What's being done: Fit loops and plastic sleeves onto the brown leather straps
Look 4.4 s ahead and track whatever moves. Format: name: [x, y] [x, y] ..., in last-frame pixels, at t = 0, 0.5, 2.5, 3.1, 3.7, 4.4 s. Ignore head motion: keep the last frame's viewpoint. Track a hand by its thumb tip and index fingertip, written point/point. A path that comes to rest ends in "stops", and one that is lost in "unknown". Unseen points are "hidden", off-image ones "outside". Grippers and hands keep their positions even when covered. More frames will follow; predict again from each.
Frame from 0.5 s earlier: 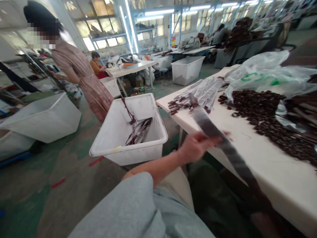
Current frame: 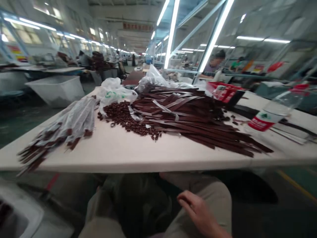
brown leather strap: hidden hidden [176, 220] [179, 218] [180, 211] [203, 223]
right hand: [179, 196]/[177, 199] [191, 128]/[192, 127] [169, 219]/[165, 210] [169, 215]/[167, 214] [170, 206]/[170, 211] [171, 204]/[171, 209]

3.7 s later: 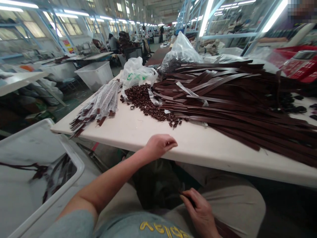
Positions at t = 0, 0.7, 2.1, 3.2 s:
brown leather strap: [193, 205] [220, 228] [186, 197] [180, 196]
left hand: [176, 146]/[176, 147] [172, 118]/[175, 116] [171, 192]/[172, 186] [169, 192]/[170, 184]
right hand: [182, 196]/[181, 199] [184, 195]/[183, 198] [174, 196]/[172, 190] [178, 200]/[180, 206]

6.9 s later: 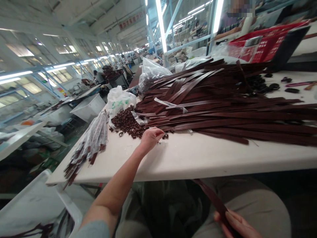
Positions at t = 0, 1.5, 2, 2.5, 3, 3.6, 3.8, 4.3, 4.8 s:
brown leather strap: hidden hidden hidden outside outside outside outside [182, 225] [192, 234]
clear plastic sleeve: hidden hidden hidden [220, 227] [203, 223] [154, 191] [163, 196] [166, 199] [166, 196]

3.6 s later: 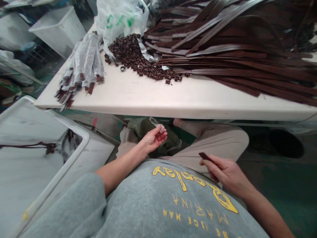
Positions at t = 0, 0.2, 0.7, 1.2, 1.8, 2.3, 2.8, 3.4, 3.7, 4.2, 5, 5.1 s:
brown leather strap: [208, 160] [192, 150] [180, 142] [186, 147] [191, 149] [197, 152] [200, 160] [204, 168] [194, 148] [193, 156] [200, 154] [200, 154]
clear plastic sleeve: [157, 124] [165, 127] [168, 129] [168, 127] [166, 125] [188, 139] [192, 145] [190, 148] [185, 137] [183, 143] [190, 134] [188, 133]
left hand: [159, 125]/[162, 128] [166, 127]/[169, 130] [175, 131]/[175, 134] [170, 125]/[170, 128] [176, 130]/[173, 133] [184, 130]/[187, 135] [189, 134]/[191, 137] [189, 137]/[189, 137] [199, 148]/[197, 149] [188, 137]/[188, 139] [197, 146]/[196, 147] [198, 148]/[197, 147]
right hand: [204, 160]/[202, 165] [190, 153]/[187, 160] [180, 145]/[179, 152] [187, 152]/[186, 156] [196, 158]/[195, 163] [198, 156]/[197, 164] [201, 163]/[202, 173] [217, 170]/[202, 165] [195, 153]/[194, 161] [194, 160]/[194, 167] [198, 160]/[195, 165] [198, 157]/[195, 163]

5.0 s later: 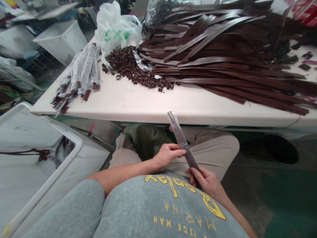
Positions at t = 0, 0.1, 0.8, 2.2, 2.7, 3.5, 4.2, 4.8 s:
brown leather strap: [191, 160] [191, 160] [186, 155] [179, 149] [182, 142] [183, 151] [187, 146] [185, 148]
clear plastic sleeve: [181, 140] [179, 139] [178, 137] [172, 133] [176, 132] [175, 140] [179, 135] [178, 138]
left hand: [187, 152]/[187, 153] [188, 154]/[188, 153] [179, 138]/[181, 139] [173, 134]/[181, 138] [183, 140]/[188, 137] [162, 120]/[164, 120] [176, 132]/[177, 125] [175, 131]/[173, 126]
right hand: [189, 166]/[187, 172] [189, 163]/[186, 169] [184, 164]/[182, 172] [177, 149]/[178, 159] [180, 147]/[179, 150] [181, 153]/[180, 160] [184, 148]/[182, 139] [184, 146]/[183, 149]

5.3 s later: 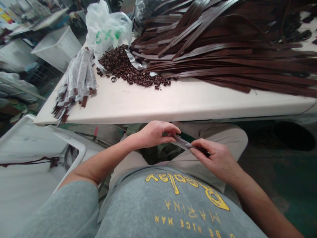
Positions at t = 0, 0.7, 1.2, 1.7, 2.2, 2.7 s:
brown leather strap: [195, 149] [192, 154] [199, 148] [198, 147] [200, 155] [195, 144]
clear plastic sleeve: [182, 143] [187, 153] [188, 140] [188, 137] [184, 132] [184, 132]
left hand: [176, 141]/[182, 137] [185, 155]/[185, 159] [174, 141]/[169, 130] [166, 122]/[178, 127] [183, 124]/[184, 126] [197, 140]/[195, 137]
right hand: [192, 148]/[190, 149] [192, 154]/[196, 159] [198, 149]/[199, 153] [198, 147]/[198, 152] [194, 143]/[185, 148] [190, 143]/[189, 153]

